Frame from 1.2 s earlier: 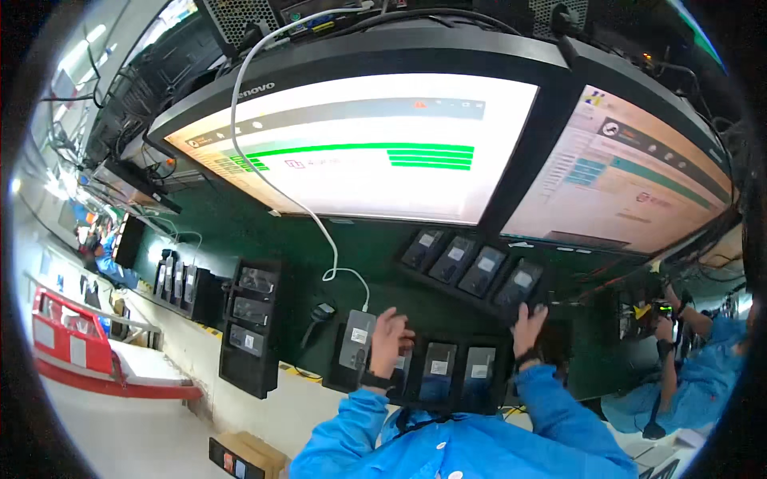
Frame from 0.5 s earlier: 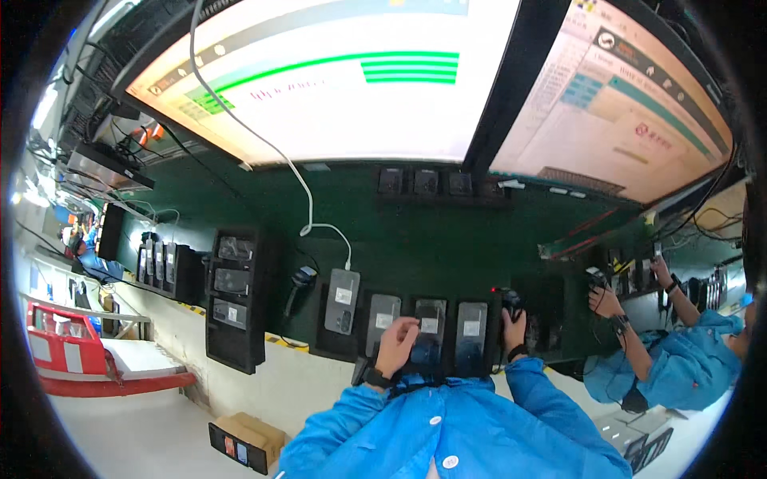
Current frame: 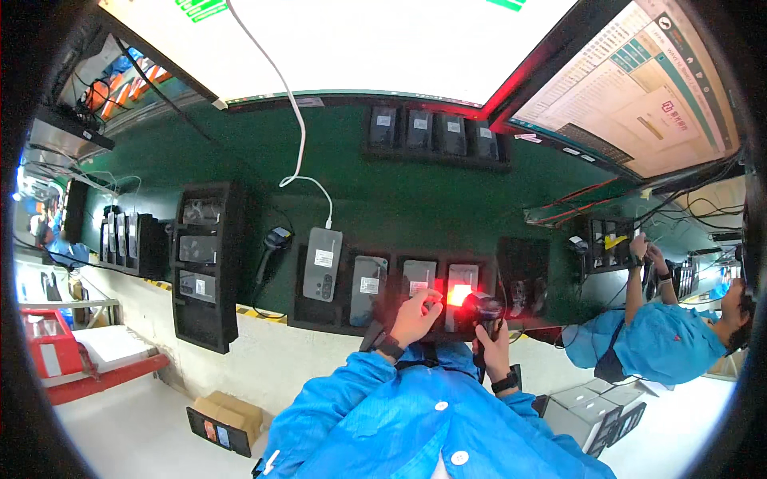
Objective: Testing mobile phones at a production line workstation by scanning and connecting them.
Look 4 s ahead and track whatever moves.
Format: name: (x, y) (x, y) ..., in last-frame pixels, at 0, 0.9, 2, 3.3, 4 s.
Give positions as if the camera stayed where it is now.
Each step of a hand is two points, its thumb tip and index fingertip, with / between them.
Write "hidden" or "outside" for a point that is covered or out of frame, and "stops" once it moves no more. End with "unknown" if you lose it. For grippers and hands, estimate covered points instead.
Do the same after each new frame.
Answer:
white USB cable: (301, 138) (301, 138) (301, 138) (406, 165) (377, 158)
black barcode scanner: (485, 314) (548, 290) (486, 263) (516, 300) (516, 300)
black barcode scanner: (273, 245) (273, 245) (273, 245) (285, 253) (355, 306)
gray phone with white label: (321, 263) (321, 263) (325, 254) (323, 285) (323, 285)
left hand: (438, 305)/(437, 295) (460, 294)/(462, 276) (339, 262)/(317, 246) (288, 262)/(280, 263) (365, 317)/(351, 313)
right hand: (478, 327)/(487, 322) (498, 272)/(491, 272) (470, 268)/(480, 251) (410, 281)/(402, 272) (392, 276)/(385, 267)

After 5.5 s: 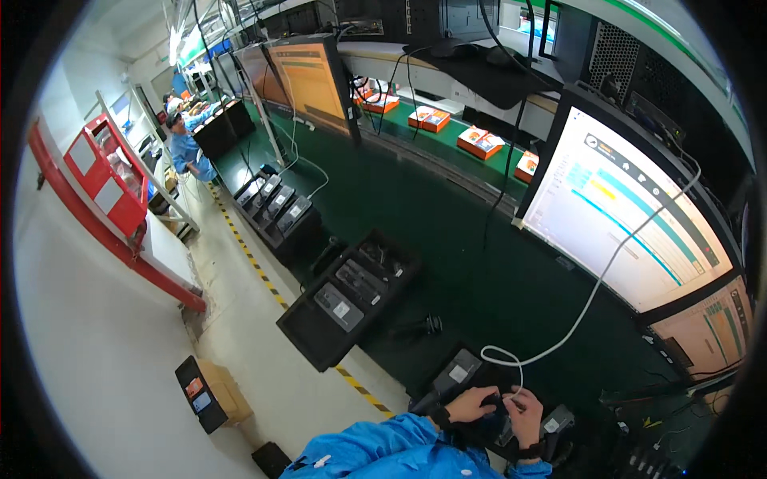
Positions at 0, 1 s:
white USB cable: (590, 299) (561, 324)
gray phone with white label: (491, 401) (468, 403)
left hand: (494, 408)/(497, 396) (323, 406)/(325, 402)
right hand: (508, 401)/(510, 397) (312, 402)/(314, 398)

